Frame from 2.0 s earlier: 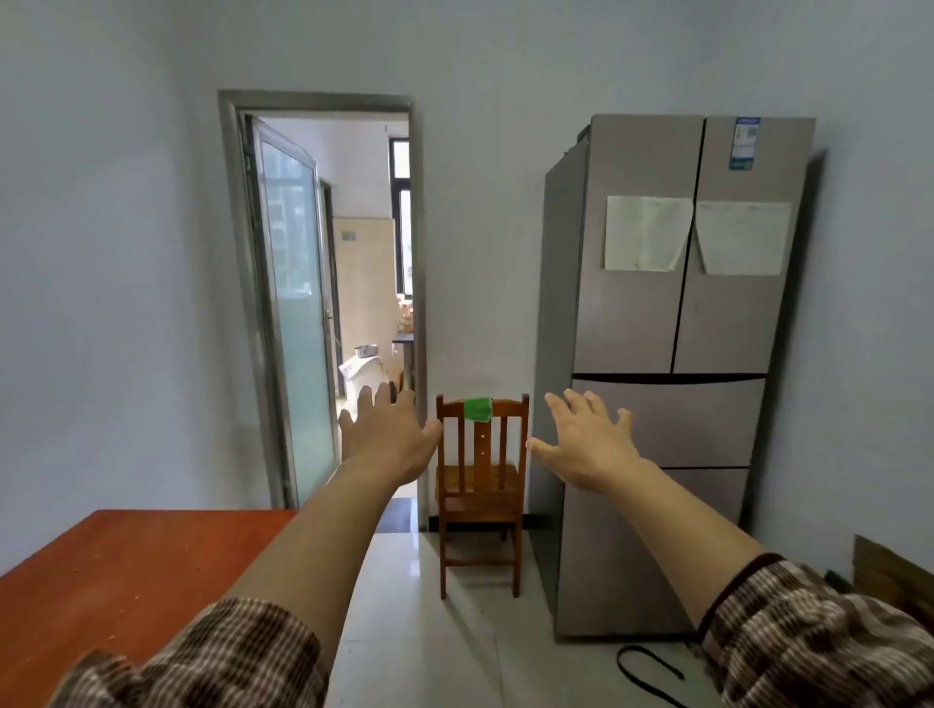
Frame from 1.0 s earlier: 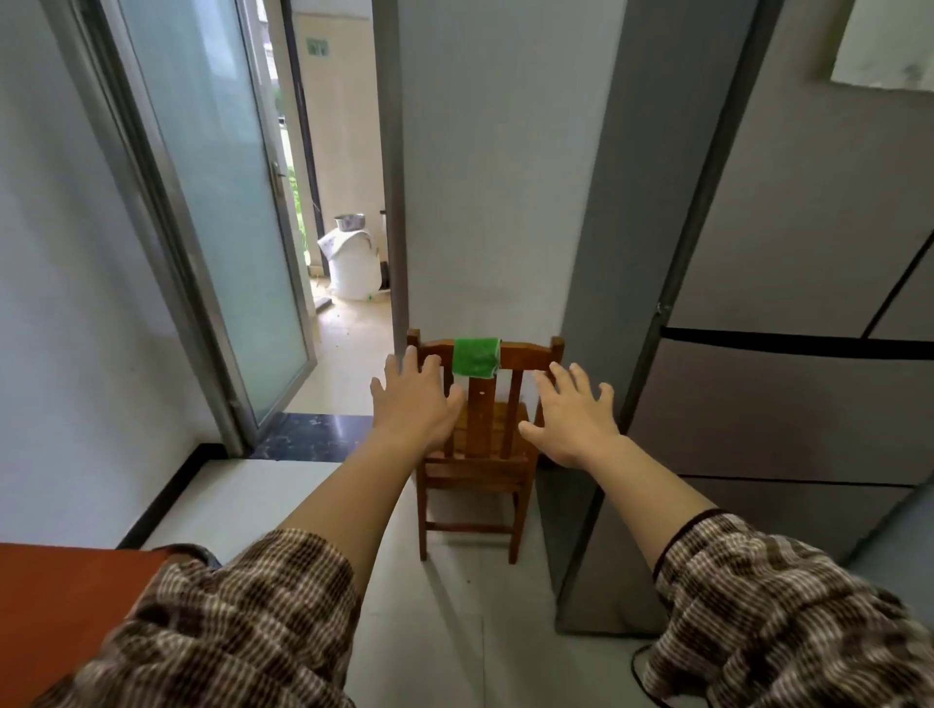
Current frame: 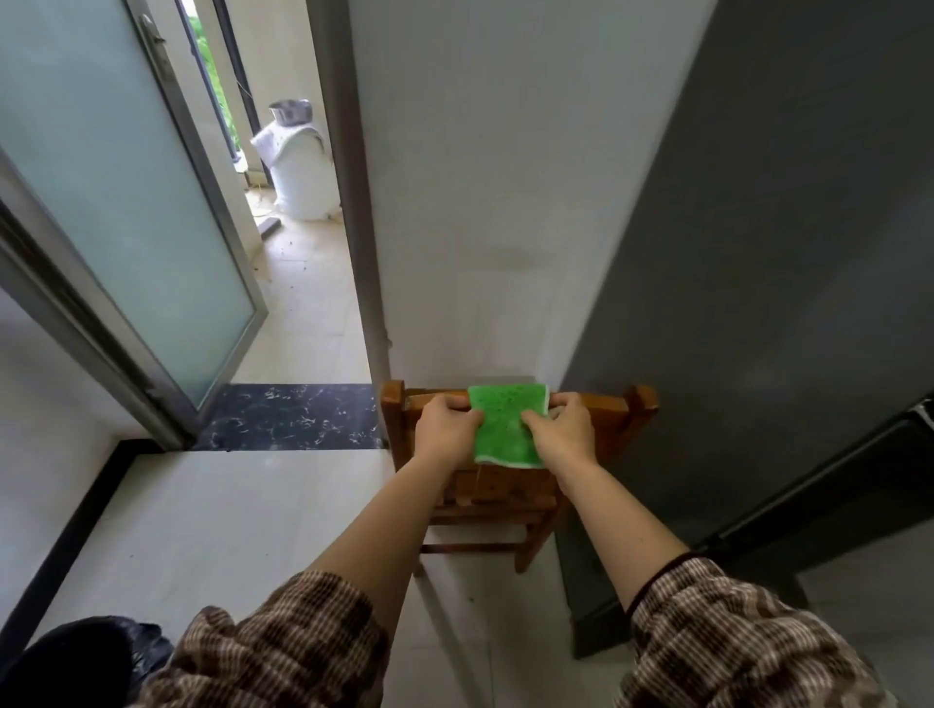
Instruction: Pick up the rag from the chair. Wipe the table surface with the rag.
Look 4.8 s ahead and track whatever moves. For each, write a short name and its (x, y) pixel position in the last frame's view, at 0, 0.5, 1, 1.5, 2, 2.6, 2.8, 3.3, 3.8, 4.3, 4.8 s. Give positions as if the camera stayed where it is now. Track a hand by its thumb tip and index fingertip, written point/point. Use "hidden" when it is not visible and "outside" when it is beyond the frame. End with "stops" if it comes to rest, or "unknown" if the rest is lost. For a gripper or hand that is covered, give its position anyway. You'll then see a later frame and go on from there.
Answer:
green rag: (506, 425) (448, 594) outside hidden hidden hidden hidden hidden hidden hidden hidden
left hand: (480, 411)/(468, 408) (402, 563)/(419, 568) unknown
right hand: (525, 412)/(538, 406) (472, 577)/(458, 550) outside unknown

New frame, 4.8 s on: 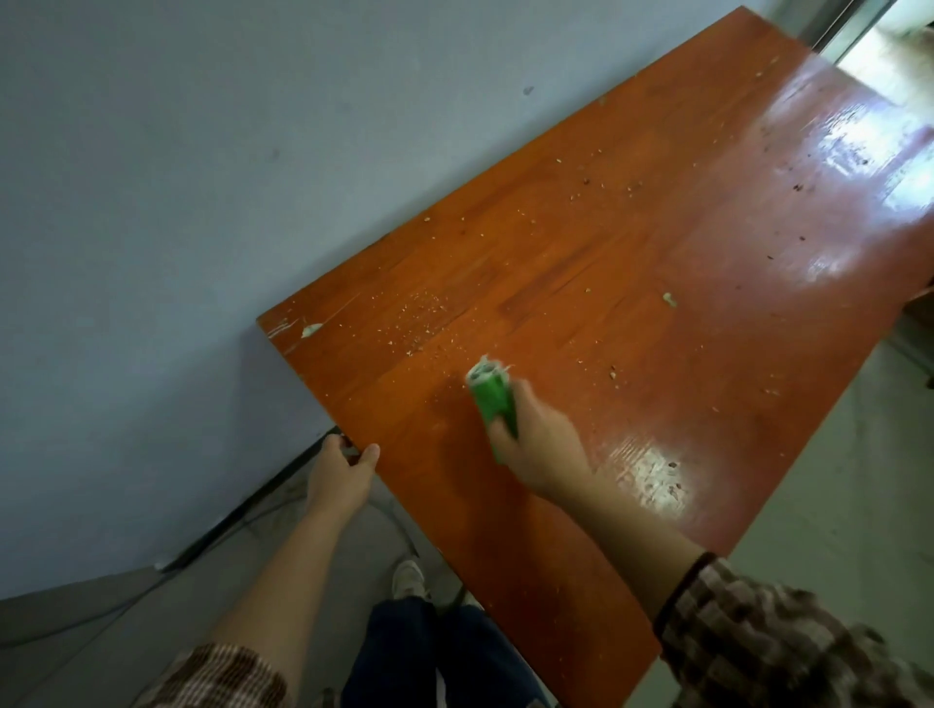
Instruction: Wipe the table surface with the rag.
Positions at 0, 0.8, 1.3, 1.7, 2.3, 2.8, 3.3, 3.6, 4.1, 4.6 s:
green rag: (493, 399) (464, 359) (393, 357) (412, 327) (463, 293) (292, 307) (484, 258) (361, 253) (510, 225) (456, 282)
left hand: (377, 441)/(356, 439) (377, 443)/(376, 435) (379, 447)/(377, 443) (337, 398)/(329, 387) (325, 385)/(316, 374) (327, 386)/(304, 356) (364, 353)/(303, 276) (392, 340)/(322, 279) stops
right hand: (494, 412)/(500, 395) (461, 366)/(461, 357) (406, 362)/(400, 338) (407, 330)/(414, 335) (469, 295)/(477, 294) (298, 303)/(305, 305) (483, 254)/(491, 269) (363, 254)/(372, 242) (519, 229)/(529, 211) (464, 292)/(477, 261)

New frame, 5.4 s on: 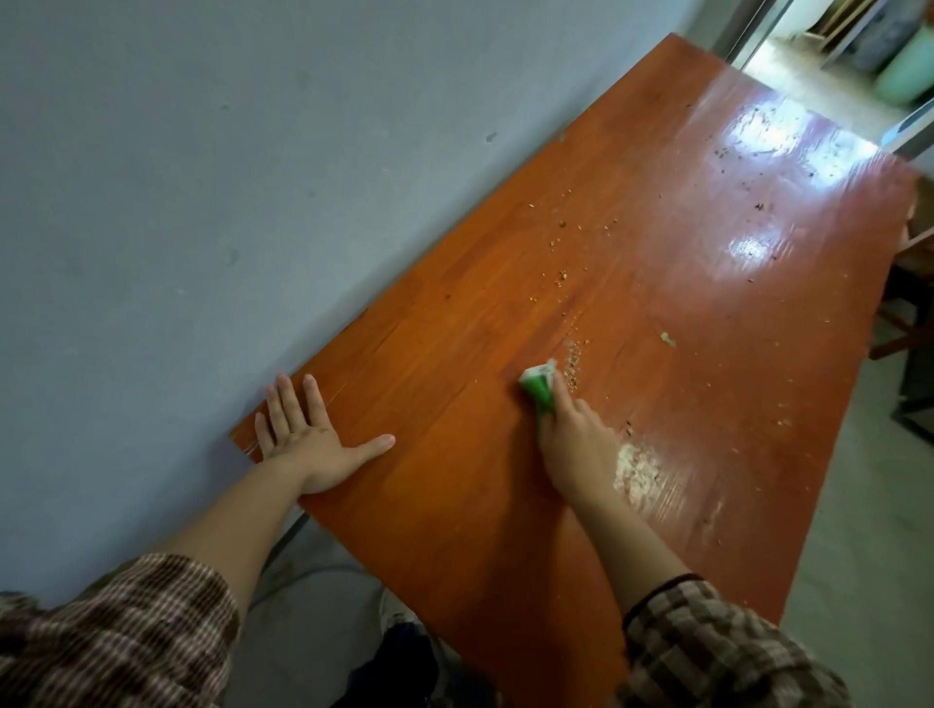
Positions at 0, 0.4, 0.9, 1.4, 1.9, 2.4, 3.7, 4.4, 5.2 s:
green rag: (540, 388) (503, 423) (626, 448) (572, 682) (654, 595) outside outside (624, 582) (706, 419)
left hand: (402, 442)/(309, 375) (400, 439)/(307, 379) (444, 504)/(398, 447) (490, 607)/(429, 560) (500, 621)/(435, 579) (535, 647)/(460, 610) (537, 643)/(464, 608) (535, 646)/(469, 600) (562, 590)/(476, 582)
right hand: (548, 404)/(559, 365) (505, 438)/(518, 392) (627, 448)/(631, 419) (575, 689)/(564, 620) (663, 606)/(661, 552) outside outside/(639, 676) (635, 595)/(616, 543) (719, 423)/(713, 389)

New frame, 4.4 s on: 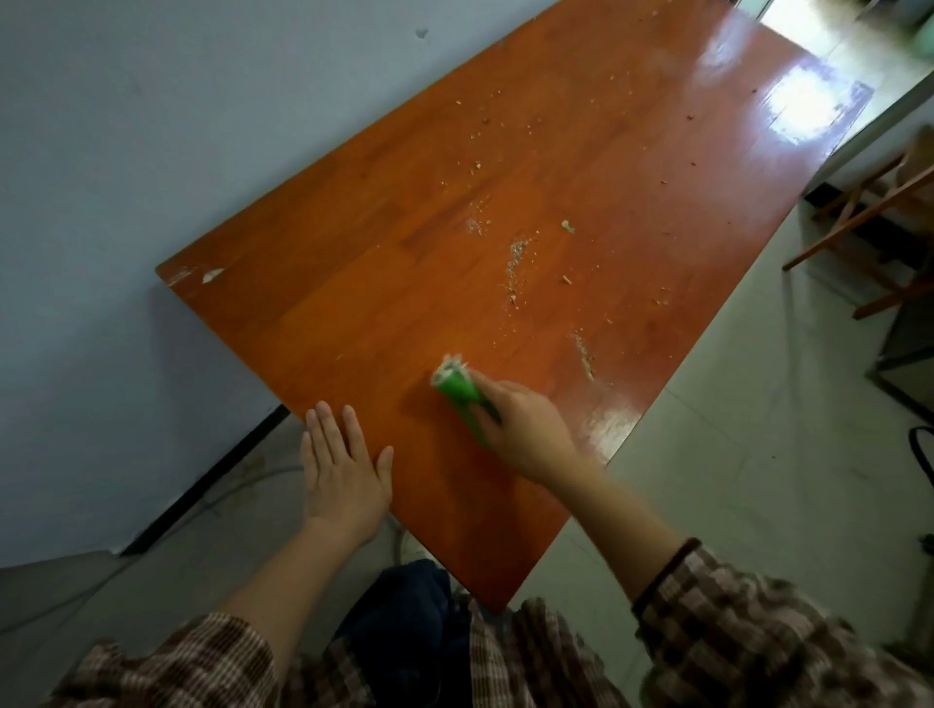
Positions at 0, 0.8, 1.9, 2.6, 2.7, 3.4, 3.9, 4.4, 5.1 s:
green rag: (461, 391) (576, 284) (553, 402) (647, 282) (603, 322) (643, 250) (479, 321) (584, 219) (530, 214)
left hand: (385, 440)/(335, 402) (416, 403)/(351, 398) (510, 373)/(452, 348) (513, 373)/(454, 348) (513, 372)/(454, 348) (513, 370)/(455, 347) (522, 360)/(433, 310) (528, 354)/(435, 298) (466, 277)/(405, 270)
right hand: (466, 398)/(461, 363) (582, 284)/(588, 260) (566, 420)/(556, 383) (653, 288)/(651, 260) (612, 330)/(602, 297) (651, 250)/(647, 228) (500, 320)/(478, 291) (597, 217)/(592, 198) (540, 213)/(530, 191)

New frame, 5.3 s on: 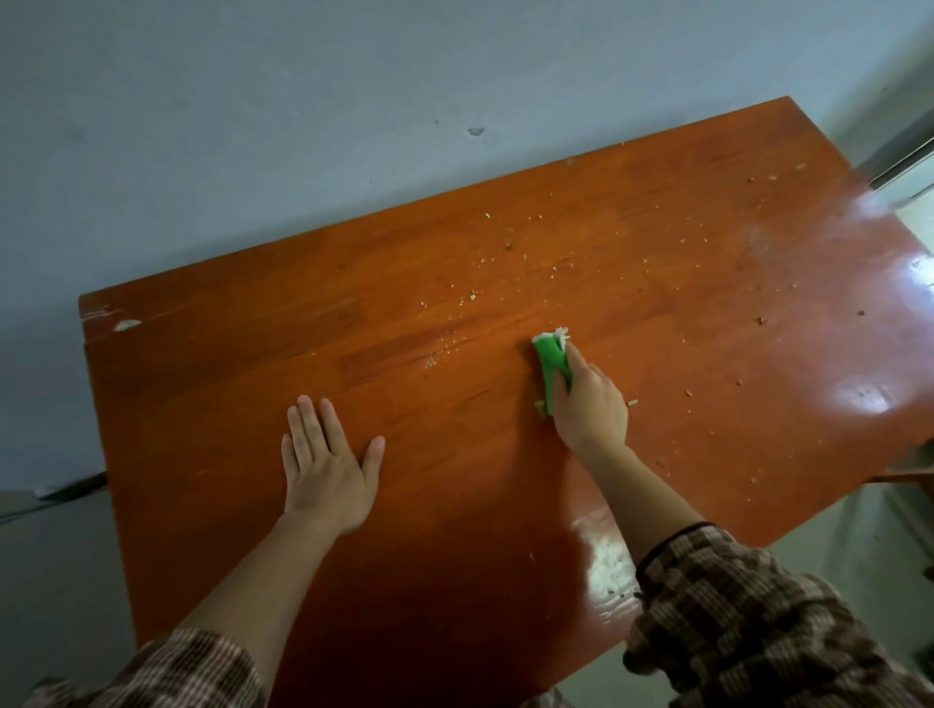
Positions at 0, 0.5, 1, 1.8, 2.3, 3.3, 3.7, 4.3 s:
green rag: (553, 363) (418, 360) (501, 307) (553, 269) (410, 251) (382, 238) (438, 204) (490, 216)
left hand: (381, 435)/(319, 398) (382, 431)/(322, 394) (369, 408)/(316, 376) (367, 360)/(331, 334) (394, 305)/(363, 276) stops
right hand: (560, 365)/(567, 335) (430, 364)/(431, 332) (505, 311)/(505, 295) (558, 272)/(567, 254) (424, 253)/(421, 224) (390, 234)/(388, 214) (448, 202)/(448, 199) (492, 217)/(495, 201)

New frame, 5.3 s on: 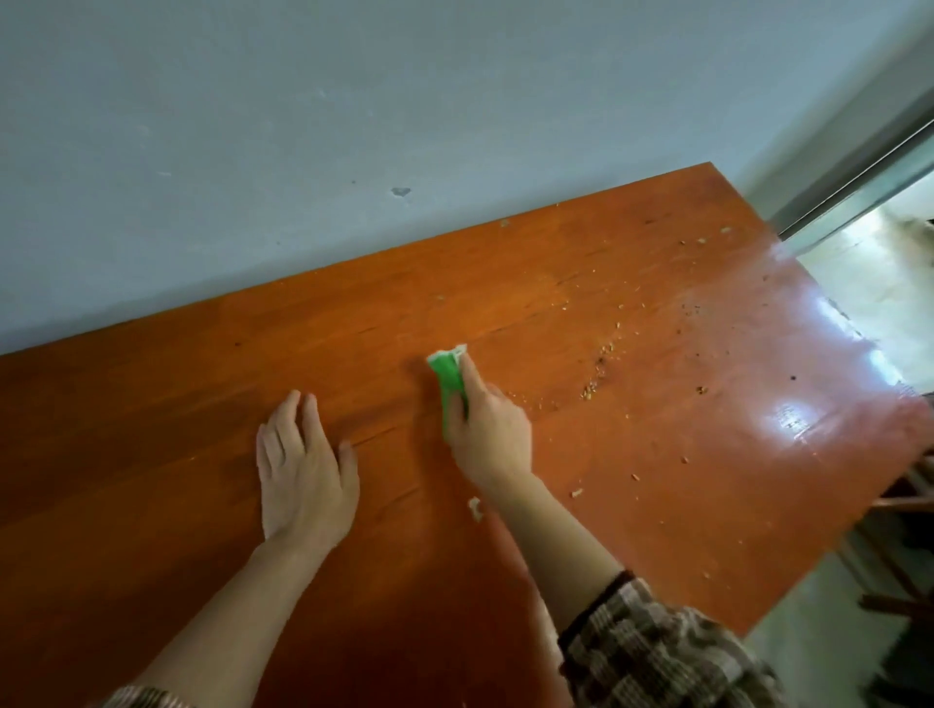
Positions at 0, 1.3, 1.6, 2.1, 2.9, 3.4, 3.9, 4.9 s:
green rag: (450, 382) (546, 474) (652, 476) (462, 586) outside (693, 581) (650, 668) (687, 559)
left hand: (345, 443)/(306, 400) (445, 563)/(383, 512) (443, 565)/(383, 512) (410, 607)/(384, 537) (443, 652)/(396, 583) (475, 617)/(397, 578) (576, 617)/(514, 568) (597, 609)/(519, 563)
right hand: (453, 383)/(465, 346) (557, 481)/(568, 438) (672, 478)/(674, 442) (475, 610)/(480, 547) outside/(520, 667) (709, 594)/(707, 540) (667, 684)/(650, 619) (701, 564)/(682, 518)

